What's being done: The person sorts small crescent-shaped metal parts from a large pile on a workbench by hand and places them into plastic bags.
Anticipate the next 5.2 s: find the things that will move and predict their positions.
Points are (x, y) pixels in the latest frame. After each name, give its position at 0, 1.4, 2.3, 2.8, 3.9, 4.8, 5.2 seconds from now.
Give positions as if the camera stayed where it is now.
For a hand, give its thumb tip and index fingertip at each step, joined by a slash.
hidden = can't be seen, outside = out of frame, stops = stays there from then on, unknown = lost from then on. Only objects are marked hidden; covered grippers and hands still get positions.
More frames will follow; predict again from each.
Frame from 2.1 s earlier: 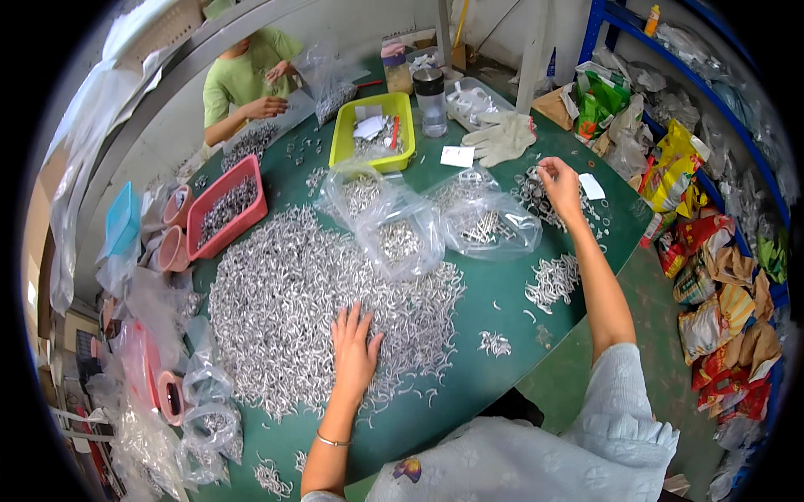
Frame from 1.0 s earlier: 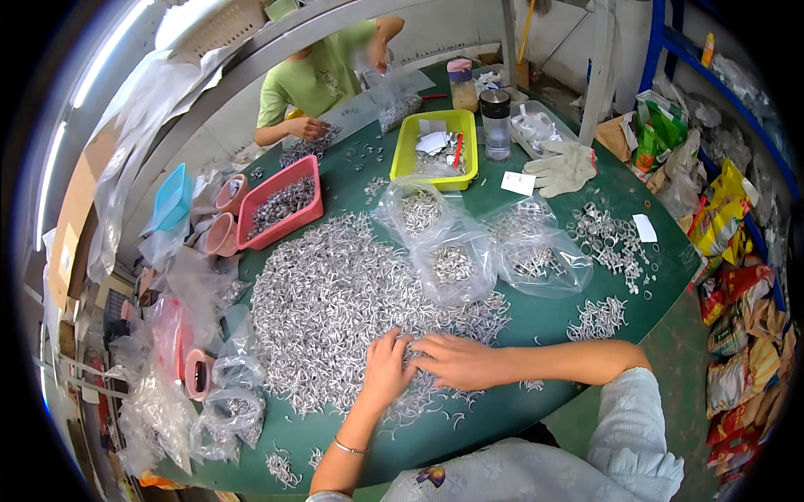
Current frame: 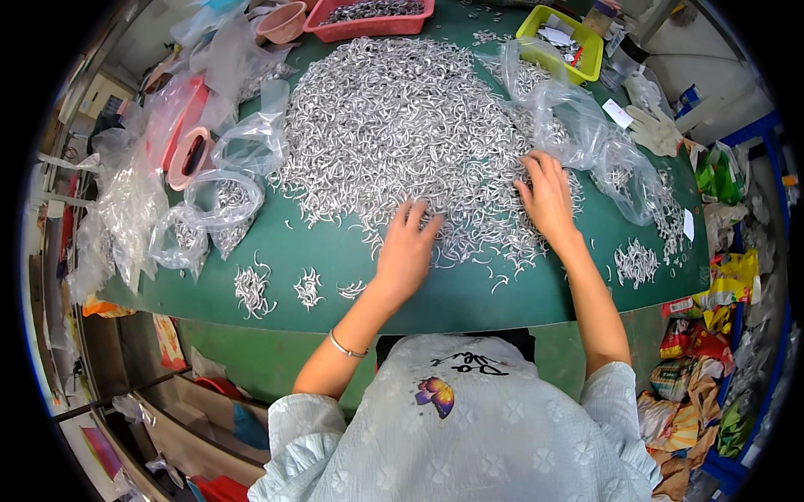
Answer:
left hand: (428, 239)/(441, 218) (425, 275)/(423, 253) (424, 273)/(418, 248) (293, 177)/(298, 167) (413, 307)/(417, 293) (413, 306)/(417, 292) (408, 303)/(417, 293)
right hand: (513, 184)/(517, 165) (449, 217)/(443, 211) (453, 217)/(452, 209) (441, 251)/(440, 239) (493, 10)/(529, 15) (554, 66)/(562, 61) (578, 128)/(580, 103)

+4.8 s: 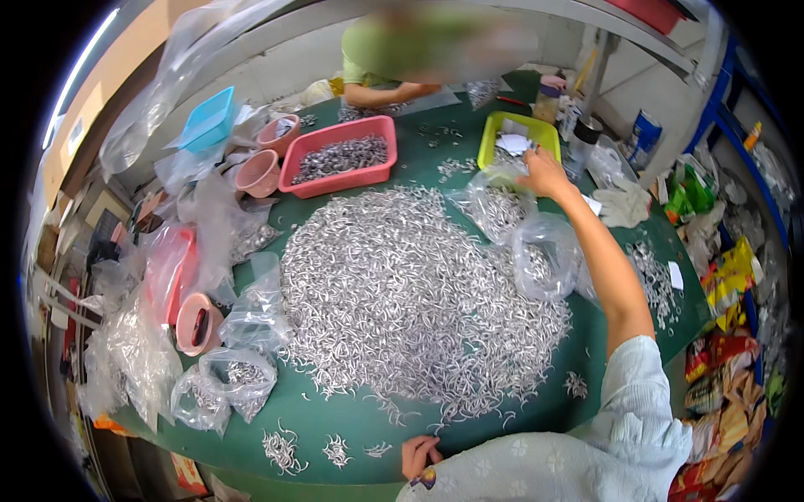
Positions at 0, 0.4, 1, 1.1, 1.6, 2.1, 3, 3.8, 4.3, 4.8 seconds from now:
tall clear plastic bag of metal parts: (482, 89) (482, 89) (482, 89) (482, 89) (482, 89) (482, 89) (444, 111) (614, 471) (595, 485) (587, 443)
left hand: (434, 446)/(434, 436) (429, 446)/(435, 437) (422, 443)/(427, 435) (413, 448)/(415, 439) (418, 470)/(417, 455) (409, 480)/(414, 467) (423, 463)/(424, 454) (452, 357)/(502, 322) (475, 380)/(524, 340) (475, 378)/(516, 335)
right hand: (513, 181)/(520, 171) (549, 245)/(546, 218) (488, 151)/(498, 138) (458, 135)/(478, 122) (441, 121)/(475, 119) (435, 96)/(465, 88) (461, 72)/(451, 79) (596, 165)/(579, 171) (672, 281)/(669, 296) (672, 276)/(668, 288)

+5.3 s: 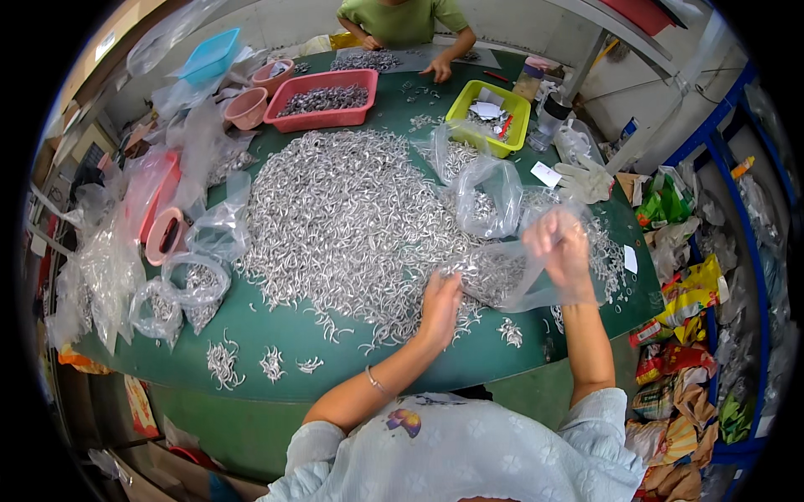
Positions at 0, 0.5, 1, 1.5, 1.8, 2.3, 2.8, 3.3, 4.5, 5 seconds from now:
tall clear plastic bag of metal parts: (502, 272) (507, 296) stops
clear bag of metal parts with rolled rim: (486, 201) (485, 203) (480, 204) (481, 202) (487, 193) (487, 193) (482, 208) (507, 161) (624, 356) (629, 379)
left hand: (453, 273)/(451, 261) (459, 205)/(449, 190) (448, 206)/(447, 193) (453, 209)/(449, 195) (467, 213)/(465, 193) (492, 228)/(489, 216) (458, 208)/(449, 193) (474, 128)/(481, 130) (489, 322)/(492, 286) (506, 319)/(531, 295)
right hand: (567, 214)/(551, 232) (509, 207)/(494, 199) (475, 222)/(470, 209) (488, 202)/(485, 201) (496, 200)/(485, 201) (505, 219)/(486, 210) (516, 201)/(526, 177) (536, 146)/(527, 143) (631, 350)/(605, 326) (627, 381)/(605, 370)

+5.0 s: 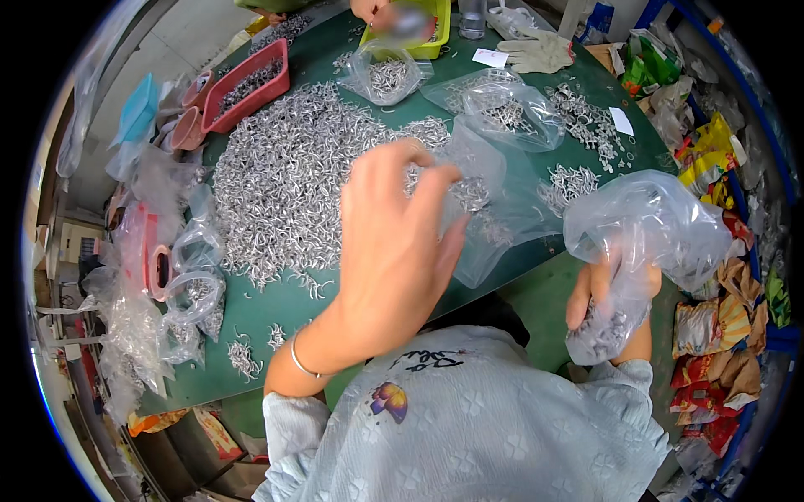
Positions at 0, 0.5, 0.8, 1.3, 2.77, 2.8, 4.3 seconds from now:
tall clear plastic bag of metal parts: (484, 205) (484, 205) (484, 205) (484, 205) (423, 193) (423, 192) (420, 203)
clear bag of metal parts with rolled rim: (632, 257) (585, 220) (636, 239) (548, 191) (521, 185) stops
left hand: (439, 216)/(448, 177) (417, 185)/(410, 195) (355, 95)/(354, 97) (366, 38)/(353, 40) (438, 191)/(447, 183) (438, 192)/(447, 184) (391, 288)/(398, 269)
right hand: (637, 261)/(598, 251) (583, 205)/(565, 230) (636, 229)/(613, 236) (546, 187)/(544, 176) (528, 174)/(521, 168) (527, 176)/(520, 170) (445, 269)/(425, 259)

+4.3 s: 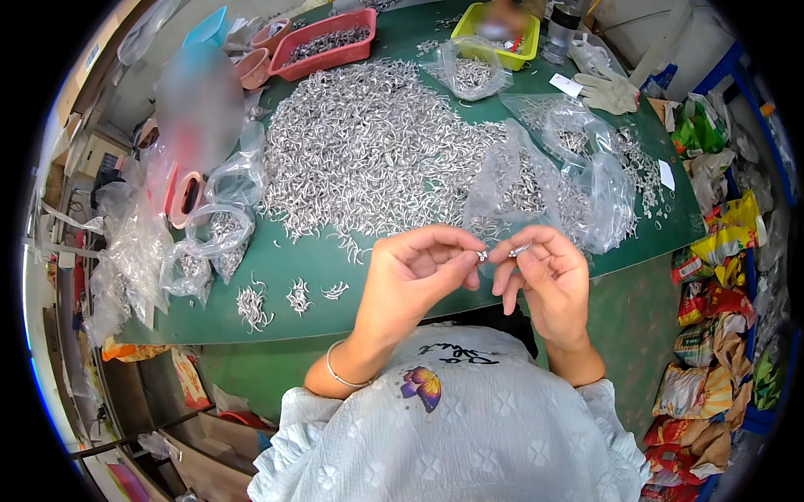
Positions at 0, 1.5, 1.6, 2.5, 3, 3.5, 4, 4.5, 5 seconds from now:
small crescent metal part: (482, 256) (489, 271) (490, 270) (486, 280) (474, 286) (472, 273) (479, 277) (485, 286) (487, 290)
small crescent metal part: (516, 252) (496, 273) (496, 271) (510, 282) (499, 271) (491, 280) (494, 286) (496, 291) (494, 299)
left hand: (470, 258)/(481, 242) (477, 265)/(486, 264) (478, 265)/(488, 260) (476, 279)/(489, 268) (467, 275)/(478, 261) (468, 282)/(479, 249) (462, 284)/(482, 267) (464, 293)/(488, 268) (466, 292)/(498, 272)
right hand: (524, 253)/(505, 240) (498, 276)/(495, 264) (499, 273)/(496, 262) (513, 267)/(501, 260) (499, 270)/(491, 251) (492, 274)/(486, 264) (491, 284)/(487, 275) (486, 289)/(492, 278) (491, 294)/(496, 285)

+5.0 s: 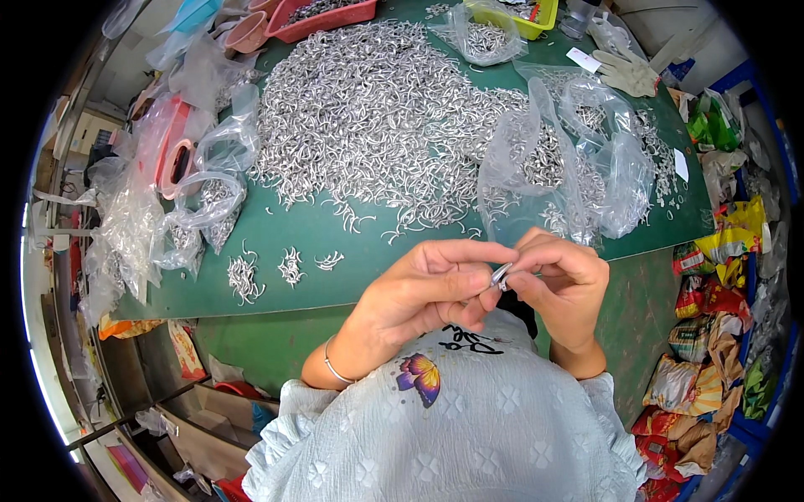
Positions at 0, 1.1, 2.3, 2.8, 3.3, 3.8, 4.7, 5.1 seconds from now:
clear bag of metal parts with rolled rim: (617, 184) (617, 184) (617, 184) (617, 184) (617, 184) (605, 175) (606, 293) (590, 236)
small crescent metal part: (499, 272) (493, 275) (485, 254) hidden hidden hidden hidden hidden
small crescent metal part: (505, 282) (506, 278) (503, 249) hidden hidden hidden hidden hidden
left hand: (475, 273)/(511, 252) (470, 260)/(513, 264) (463, 246)/(481, 251) (536, 199)/(532, 189) (542, 148)/(528, 143) (510, 131)/(515, 83) (580, 321)/(583, 261) (569, 222)/(584, 250)
right hand: (502, 277)/(509, 267) (501, 282)/(510, 272) (518, 229)/(496, 253) (563, 194)/(560, 189) (625, 218)/(675, 201) (615, 171)/(626, 162) (661, 255)/(634, 216) (593, 203)/(567, 195)

